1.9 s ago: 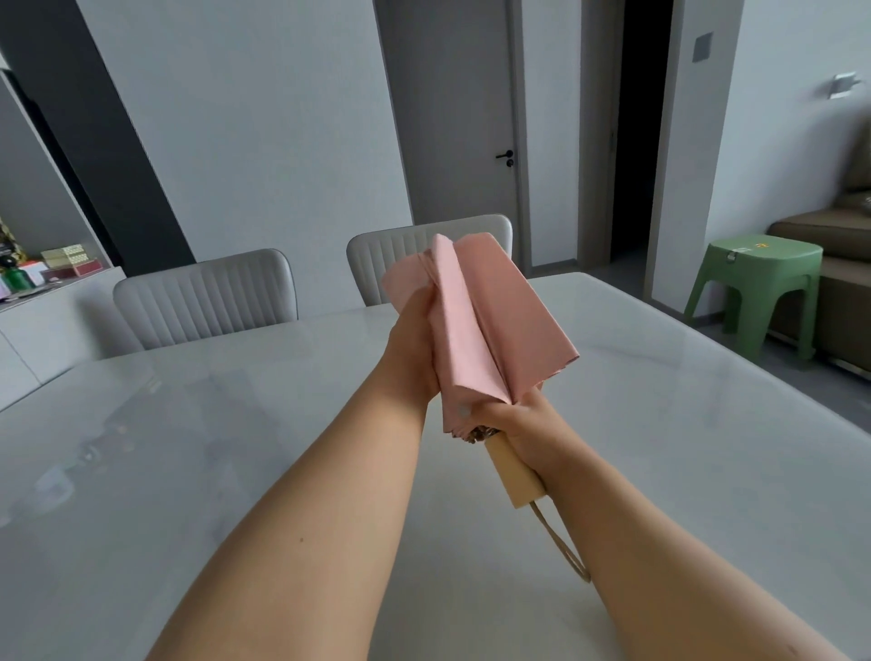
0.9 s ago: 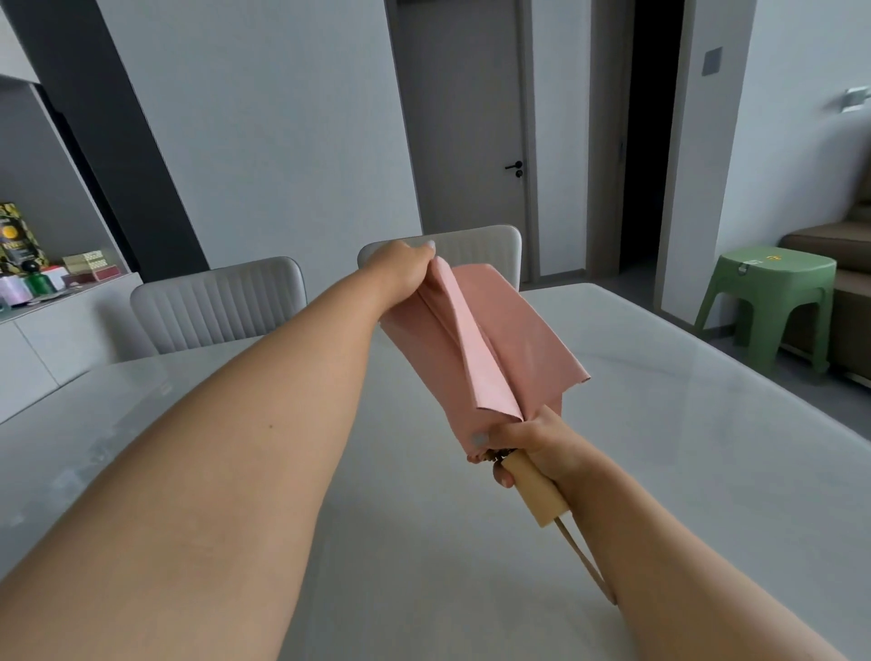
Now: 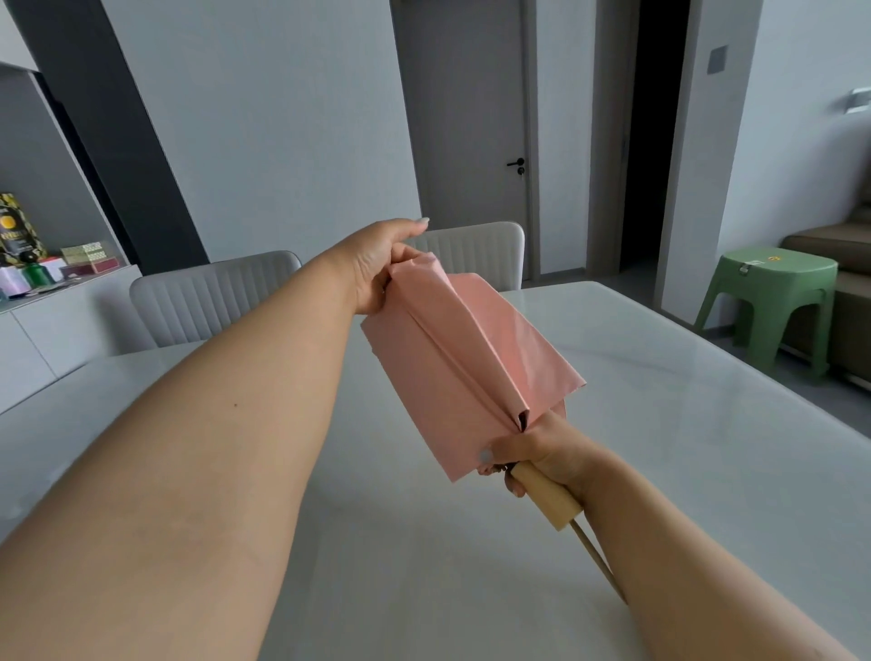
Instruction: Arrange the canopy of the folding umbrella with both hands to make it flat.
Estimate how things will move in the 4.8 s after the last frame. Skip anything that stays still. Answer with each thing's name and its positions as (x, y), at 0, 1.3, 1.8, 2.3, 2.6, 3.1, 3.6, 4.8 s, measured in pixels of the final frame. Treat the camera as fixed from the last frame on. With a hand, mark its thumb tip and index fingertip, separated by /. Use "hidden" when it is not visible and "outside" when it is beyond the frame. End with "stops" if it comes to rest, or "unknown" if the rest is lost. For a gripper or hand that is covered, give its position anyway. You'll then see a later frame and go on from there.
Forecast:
pink folding umbrella: (470, 377) (502, 361) (513, 357) (499, 361) (497, 364) (510, 366) (508, 363) (492, 365)
left hand: (433, 230)/(435, 273) (442, 349)/(459, 337) (467, 361)/(492, 365) (453, 191)/(453, 237) (444, 234)/(437, 239) (442, 322)/(453, 302) (447, 339)/(441, 302) (439, 300)/(429, 311)
right hand: (480, 462)/(474, 434) (492, 438)/(487, 414) (489, 427)/(492, 404) (489, 440)/(486, 408) (486, 444)/(485, 415) (475, 424)/(484, 407) (488, 409)/(495, 391) (479, 436)/(471, 405)

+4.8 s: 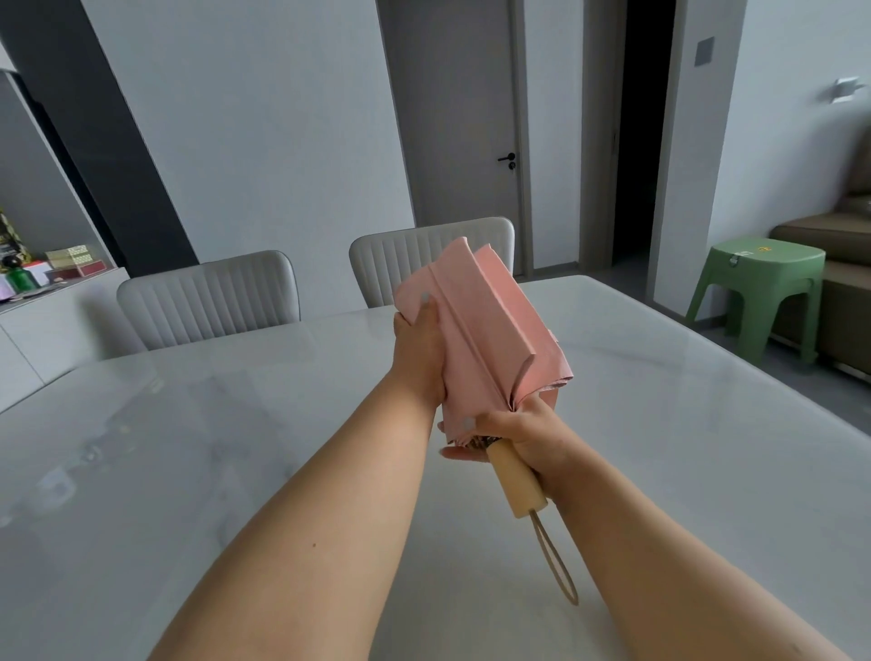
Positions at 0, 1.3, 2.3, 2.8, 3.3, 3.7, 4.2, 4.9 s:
pink folding umbrella: (479, 361) (469, 361) (469, 367) (469, 367) (464, 368) (470, 364) (472, 367) (463, 370)
left hand: (426, 297)/(417, 309) (421, 211)/(420, 243) (416, 252)/(416, 255) (407, 246)/(402, 246) (398, 260)/(397, 259) (379, 280)/(386, 266) (371, 298)/(361, 279) (437, 310)/(461, 327)
right hand: (466, 433)/(459, 401) (467, 450)/(467, 421) (452, 451)/(453, 417) (460, 437)/(450, 430) (457, 439)/(452, 431) (462, 397)/(460, 396) (455, 426)/(459, 422) (460, 439)/(457, 381)

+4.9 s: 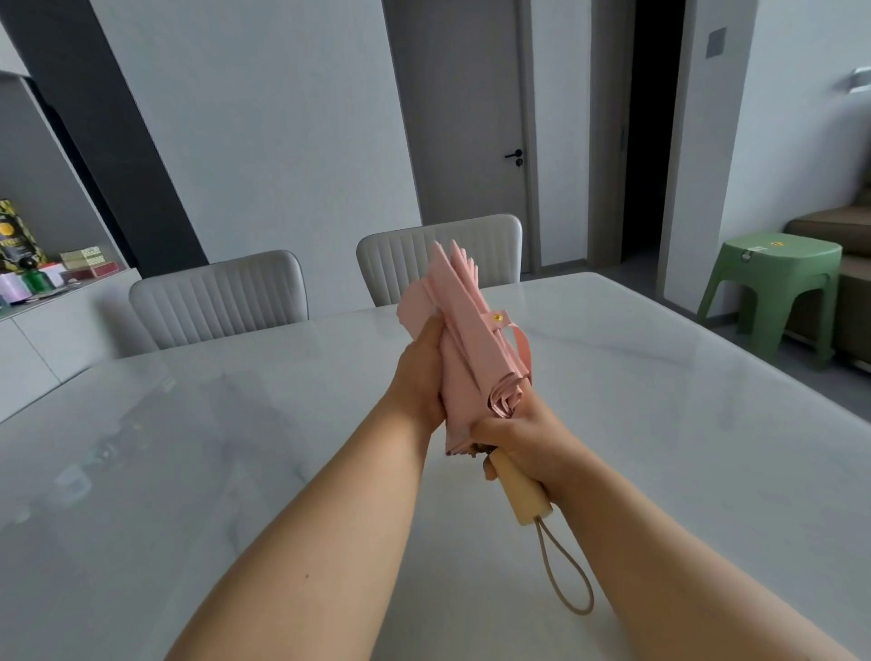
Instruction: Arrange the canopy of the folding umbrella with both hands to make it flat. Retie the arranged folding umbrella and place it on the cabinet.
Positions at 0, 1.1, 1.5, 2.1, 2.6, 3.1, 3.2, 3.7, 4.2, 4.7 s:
pink folding umbrella: (471, 368) (435, 365) (437, 368) (444, 368) (450, 362) (456, 360) (447, 356) (437, 382) (436, 410) (482, 458)
left hand: (444, 308)/(469, 325) (407, 338)/(455, 338) (425, 331)/(449, 336) (444, 327)/(469, 344) (451, 323)/(476, 348) (468, 344)/(487, 357) (459, 349)/(473, 362) (446, 386)/(457, 402) (447, 436)/(445, 413) (491, 489)/(474, 433)
right hand: (469, 438)/(466, 379) (452, 463)/(424, 457) (454, 457)/(473, 451) (448, 457)/(460, 458) (439, 453)/(453, 459) (448, 427)/(459, 481) (482, 386)/(505, 442) (466, 400)/(469, 426) (499, 479)/(498, 503) (528, 484)/(525, 498)

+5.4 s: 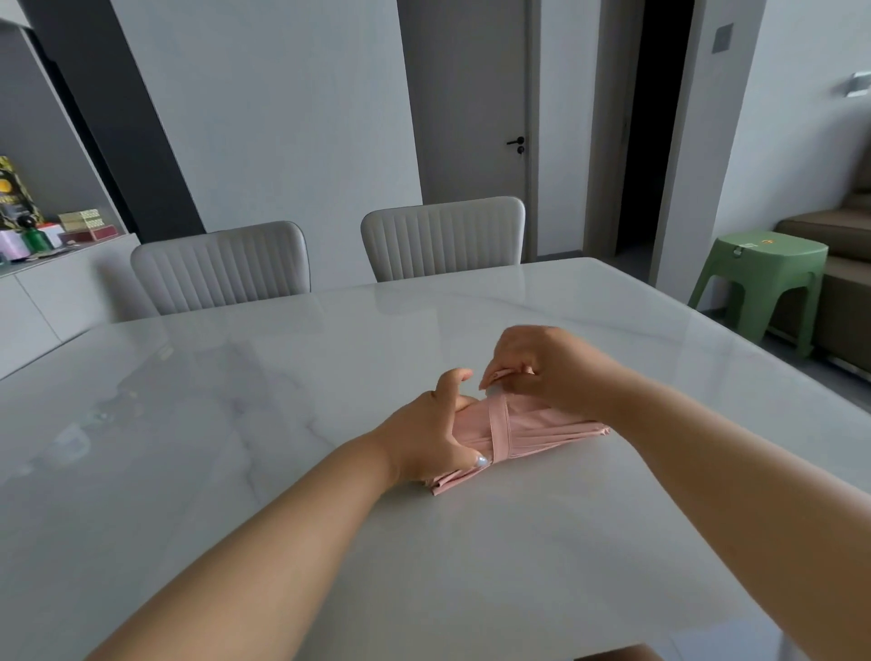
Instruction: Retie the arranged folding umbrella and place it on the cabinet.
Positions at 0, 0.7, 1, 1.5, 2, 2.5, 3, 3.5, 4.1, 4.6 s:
pink folding umbrella: (497, 431) (501, 461) (498, 471) (510, 481) (498, 434) (523, 455) (527, 460) (529, 462) (533, 463) (490, 407)
left hand: (486, 458)/(473, 371) (506, 482)/(464, 454) (514, 502)/(464, 465) (515, 514)/(482, 462) (499, 460)/(475, 414) (508, 465)/(495, 428) (495, 485)/(490, 450) (496, 487)/(489, 453) (501, 489)/(490, 450) (484, 432)/(480, 437)
right hand: (493, 385)/(482, 384) (505, 441)/(503, 444) (503, 470)/(498, 471) (520, 467)/(506, 464) (519, 509)/(526, 513) (515, 432)/(510, 431) (504, 440)/(519, 430) (502, 446)/(539, 423) (503, 450)/(538, 425) (592, 363)/(620, 302)

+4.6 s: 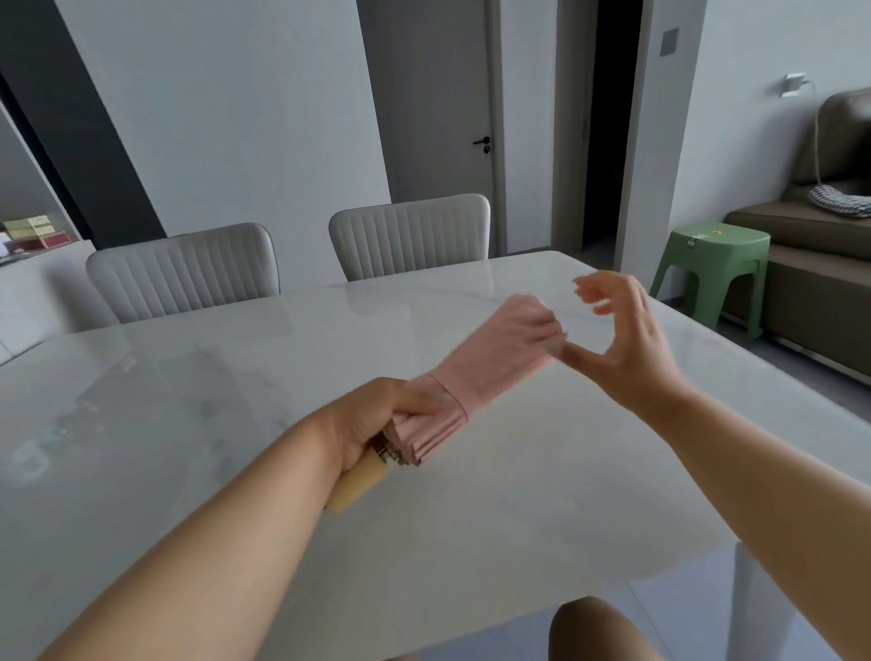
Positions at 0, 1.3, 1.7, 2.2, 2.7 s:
pink folding umbrella: (456, 390) (409, 342) (311, 346) outside outside
left hand: (450, 413)/(448, 420) (341, 325)/(319, 325) (317, 385)/(290, 327) (14, 404)/outside outside
right hand: (546, 342)/(571, 285) (464, 288)/(464, 293) (348, 288)/(350, 296) (60, 269)/(88, 294) outside

